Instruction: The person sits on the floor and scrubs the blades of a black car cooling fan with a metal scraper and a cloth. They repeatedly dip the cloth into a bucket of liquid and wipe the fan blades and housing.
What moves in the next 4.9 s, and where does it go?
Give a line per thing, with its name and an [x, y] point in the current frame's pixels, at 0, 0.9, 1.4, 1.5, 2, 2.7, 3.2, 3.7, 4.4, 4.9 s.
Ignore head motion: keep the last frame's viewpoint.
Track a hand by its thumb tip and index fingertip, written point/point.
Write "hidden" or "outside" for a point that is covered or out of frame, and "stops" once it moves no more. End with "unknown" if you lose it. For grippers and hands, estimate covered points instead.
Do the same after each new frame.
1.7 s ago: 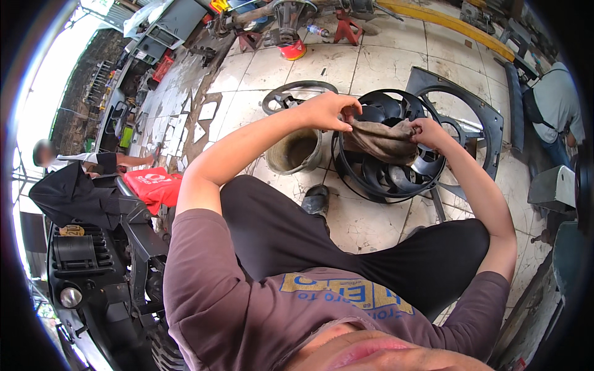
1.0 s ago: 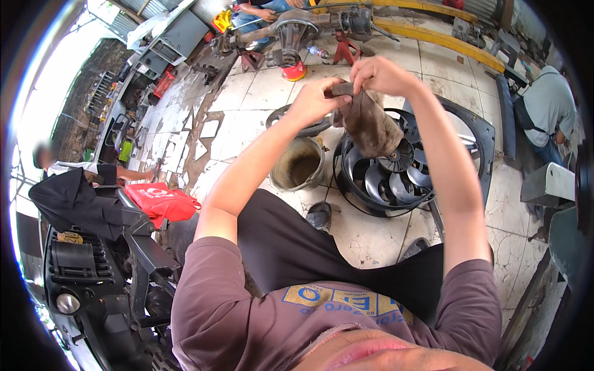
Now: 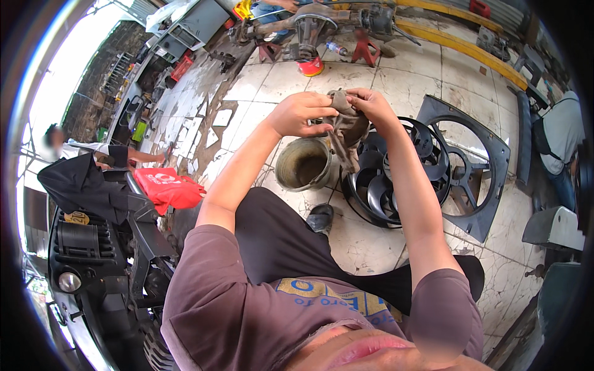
dirty brown cloth: [347, 126] [341, 117] [324, 126] [318, 145] [327, 170] [317, 154] [330, 168] [326, 169] [317, 174] [310, 154]
grimy green bucket: [303, 165] [303, 165] [303, 165] [303, 165] [303, 165] [311, 169] [319, 170] [317, 170] [314, 170] [306, 171]
left hand: [330, 126]/[334, 114] [320, 85]/[315, 74] [287, 155]/[288, 141] [285, 165]/[286, 155] [288, 165]/[286, 157] [292, 168]/[289, 164] [295, 164]/[298, 164] [291, 163]/[287, 157] [293, 175]/[284, 165] [287, 177]/[278, 169]
right hand: [346, 95]/[342, 93] [330, 92]/[331, 75] [316, 128]/[315, 114] [310, 147]/[310, 134] [327, 171]/[322, 157] [328, 159]/[317, 150] [336, 173]/[329, 165] [328, 172]/[327, 170] [324, 179]/[324, 175] [311, 157]/[309, 152]

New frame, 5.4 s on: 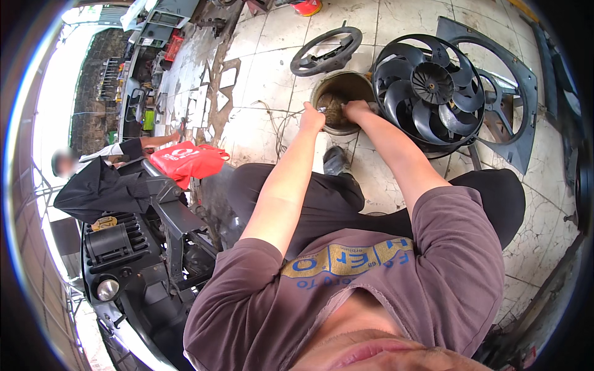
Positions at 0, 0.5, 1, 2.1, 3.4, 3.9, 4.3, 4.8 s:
dirty brown cloth: [342, 112] [335, 106] [332, 91] [312, 96] [331, 93] [311, 91] [324, 92] [321, 98]
grimy green bucket: [341, 102] [337, 105] [325, 111] [315, 123] stops
left hand: [320, 114]/[310, 107] [316, 118]/[304, 111] [301, 129]/[293, 128] [293, 89]/[287, 88] [299, 82]/[293, 75] [307, 92]/[300, 87] [292, 75]/[287, 71] [293, 86]/[287, 81]
right hand: [351, 110]/[350, 112] [339, 108]/[340, 105] [320, 105]/[319, 95] [315, 99]/[311, 94] [296, 89]/[302, 82] [306, 95]/[308, 89] [292, 78]/[295, 74] [293, 85]/[295, 81]

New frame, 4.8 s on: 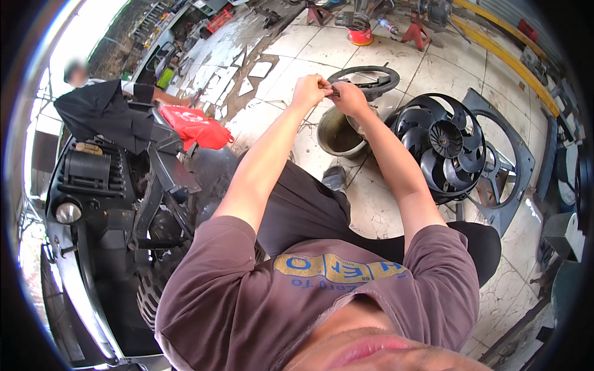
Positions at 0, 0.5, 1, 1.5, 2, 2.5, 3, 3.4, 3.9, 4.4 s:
dirty brown cloth: [349, 115] [346, 108] [359, 117] [364, 120] [391, 84] [479, 95] [468, 137] [475, 146] [473, 151] [477, 157]
left hand: [330, 95]/[326, 89] [328, 98]/[324, 93] [334, 85]/[330, 80] [337, 91]/[335, 84] [381, 20]/[373, 16] [423, 58]/[417, 54] [427, 99]/[425, 91] [426, 104]/[425, 88] [435, 120]/[424, 101] [439, 123]/[427, 110]
right hand: [330, 94]/[333, 91] [327, 93]/[330, 91] [330, 90]/[336, 86] [335, 98]/[336, 91] [377, 37]/[381, 33] [482, 42]/[481, 35] [462, 114]/[471, 113] [447, 130]/[455, 131] [433, 145]/[434, 142] [445, 142]/[450, 142]

